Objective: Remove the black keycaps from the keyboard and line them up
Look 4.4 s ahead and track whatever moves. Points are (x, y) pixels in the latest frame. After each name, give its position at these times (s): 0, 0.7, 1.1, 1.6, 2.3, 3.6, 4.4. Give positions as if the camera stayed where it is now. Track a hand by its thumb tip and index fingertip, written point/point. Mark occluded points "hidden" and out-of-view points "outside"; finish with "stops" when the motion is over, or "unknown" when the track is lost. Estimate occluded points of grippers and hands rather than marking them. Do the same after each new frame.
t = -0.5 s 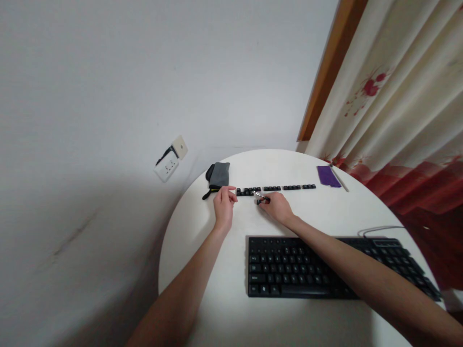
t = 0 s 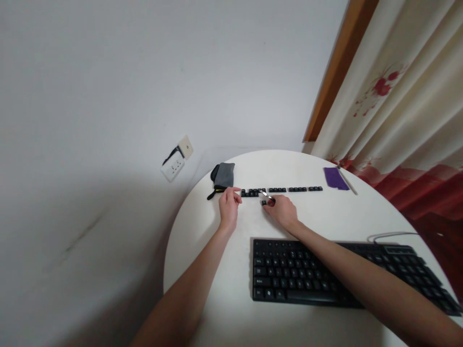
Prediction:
wire keycap puller with black handle: (270, 200) (267, 193) (266, 193) (266, 194) (311, 201) (297, 243) (295, 242)
black keycap: (263, 202) (261, 195) stops
left hand: (233, 188)/(240, 191) (234, 188)/(241, 192) (235, 188)/(242, 192) (236, 188)/(243, 193) (239, 190)/(246, 195) (274, 215)/(277, 223) (276, 218)/(278, 226)
right hand: (267, 206)/(270, 207) (264, 198)/(266, 200) (264, 197)/(265, 199) (265, 198)/(265, 199) (305, 198)/(295, 200) (292, 244)/(292, 253) (291, 244)/(288, 250)

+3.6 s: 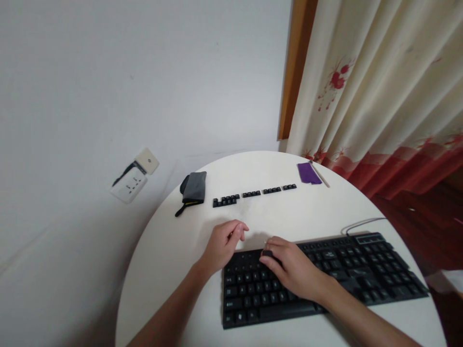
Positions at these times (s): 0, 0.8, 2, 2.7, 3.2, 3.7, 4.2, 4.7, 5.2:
wire keycap puller with black handle: (268, 254) (267, 253) (280, 242) (279, 239) (280, 238) (279, 237) (280, 235) (286, 233) (281, 252)
left hand: (242, 227)/(248, 234) (245, 229)/(249, 237) (264, 253)/(263, 247) (262, 248)/(262, 242) (263, 250)/(271, 248) (262, 248)/(269, 248) (264, 252)/(270, 251) (261, 244)/(261, 238) (267, 260)/(262, 247)
right hand: (262, 257)/(264, 267) (262, 256)/(260, 263) (270, 241)/(264, 250) (270, 239)/(259, 239) (270, 239)/(261, 241) (269, 238)/(259, 239) (271, 237)/(267, 250) (279, 233)/(272, 235) (267, 253)/(262, 250)

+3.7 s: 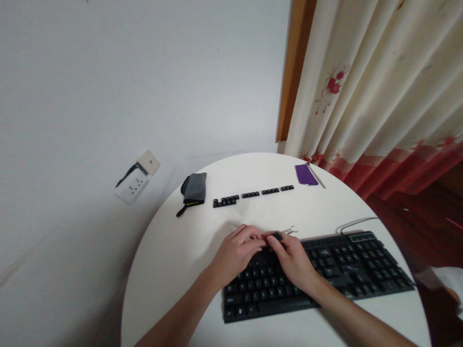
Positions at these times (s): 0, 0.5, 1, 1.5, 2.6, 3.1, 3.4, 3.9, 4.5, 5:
wire keycap puller with black handle: (277, 236) (278, 234) (284, 232) (279, 250) (264, 210) (252, 208) (250, 207) (245, 201) stops
black keycap: (265, 248) (266, 251) (258, 238) (261, 247) (253, 213) (245, 211) (244, 209) (239, 203) stops
left hand: (261, 247)/(268, 246) (263, 250)/(269, 249) (260, 243)/(260, 237) (265, 258)/(261, 246) (210, 211)/(224, 219) (205, 208)/(219, 220) (205, 207)/(219, 218) stops
right hand: (268, 237)/(258, 238) (269, 236)/(266, 249) (277, 232)/(270, 234) (266, 251)/(261, 248) (257, 216)/(257, 215) (249, 215)/(250, 210) (249, 213)/(251, 213) (243, 206)/(245, 205) stops

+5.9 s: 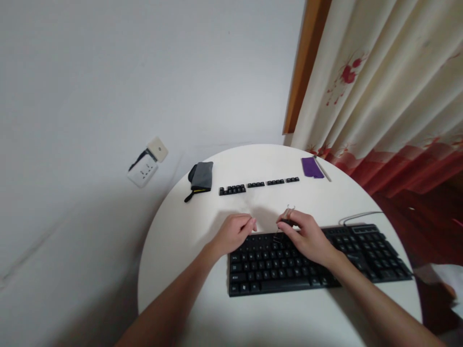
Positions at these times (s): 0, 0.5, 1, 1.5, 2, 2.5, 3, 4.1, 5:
wire keycap puller with black handle: (287, 222) (282, 234) (276, 232) (276, 222) (279, 217) (281, 223) (281, 219) stops
left hand: (255, 220)/(255, 234) (255, 220)/(256, 233) (256, 220)/(257, 233) (257, 221)/(256, 235) (265, 232)/(265, 231) (267, 237)/(269, 234) (266, 235)/(268, 230) (267, 236)/(271, 234) (269, 239)/(272, 237)
right hand: (279, 223)/(278, 227) (274, 239)/(277, 248) (270, 235)/(277, 246) (272, 224)/(274, 238) (274, 219)/(274, 234) (273, 225)/(270, 232) (274, 221)/(269, 229) (274, 220)/(270, 230) (275, 217)/(273, 231)

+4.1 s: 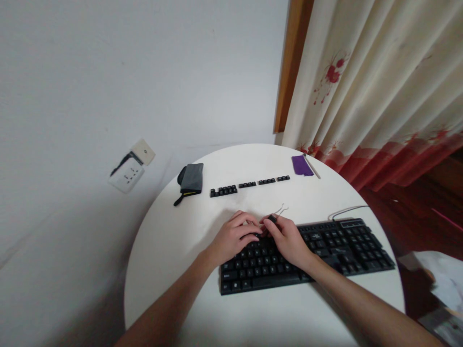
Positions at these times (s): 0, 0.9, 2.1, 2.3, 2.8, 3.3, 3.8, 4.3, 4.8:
wire keycap puller with black handle: (272, 218) (273, 216) (274, 216) (268, 226) (273, 222) (270, 232) (273, 213) (249, 193) (250, 193)
black keycap: (259, 236) (259, 238) (261, 239) (258, 235) (255, 227) (257, 231) (257, 212) (244, 197) (244, 197)
left hand: (258, 237)/(262, 234) (260, 239)/(263, 238) (262, 241)/(265, 238) (260, 235)/(261, 234) (259, 234)/(256, 223) (259, 239)/(257, 226) (223, 208)/(236, 210) (208, 200)/(222, 205) (206, 200)/(220, 206)
right hand: (264, 220)/(261, 230) (265, 217)/(264, 231) (266, 216)/(264, 225) (261, 228)/(262, 243) (269, 223)/(262, 229) (261, 235)/(255, 232) (259, 215)/(259, 214) (247, 199)/(247, 199) (248, 199)/(249, 201)

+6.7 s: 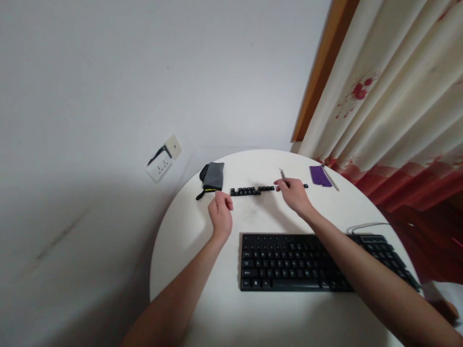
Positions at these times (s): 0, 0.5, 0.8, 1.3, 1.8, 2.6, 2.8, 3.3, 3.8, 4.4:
wire keycap puller with black handle: (286, 182) (315, 209) (312, 214) (303, 229) (297, 231) (300, 216) (301, 217) (297, 227) stops
black keycap: hidden hidden hidden hidden hidden (292, 235) (289, 234) (281, 233) (279, 233) (282, 236)
left hand: (219, 191)/(232, 207) (223, 193)/(231, 211) (233, 196)/(239, 215) (243, 200)/(247, 219) (244, 200)/(248, 219) (252, 204)/(255, 219) (275, 228)/(274, 225) (281, 237)/(280, 232) (279, 236)/(280, 234) (280, 236)/(284, 234)
right hand: (280, 182)/(274, 188) (314, 198)/(302, 204) (304, 213)/(303, 215) (296, 234)/(298, 240) (291, 234)/(295, 243) (293, 215)/(290, 228) (293, 218)/(288, 229) (287, 225)/(282, 233) (286, 225)/(282, 235) (287, 224)/(284, 235)

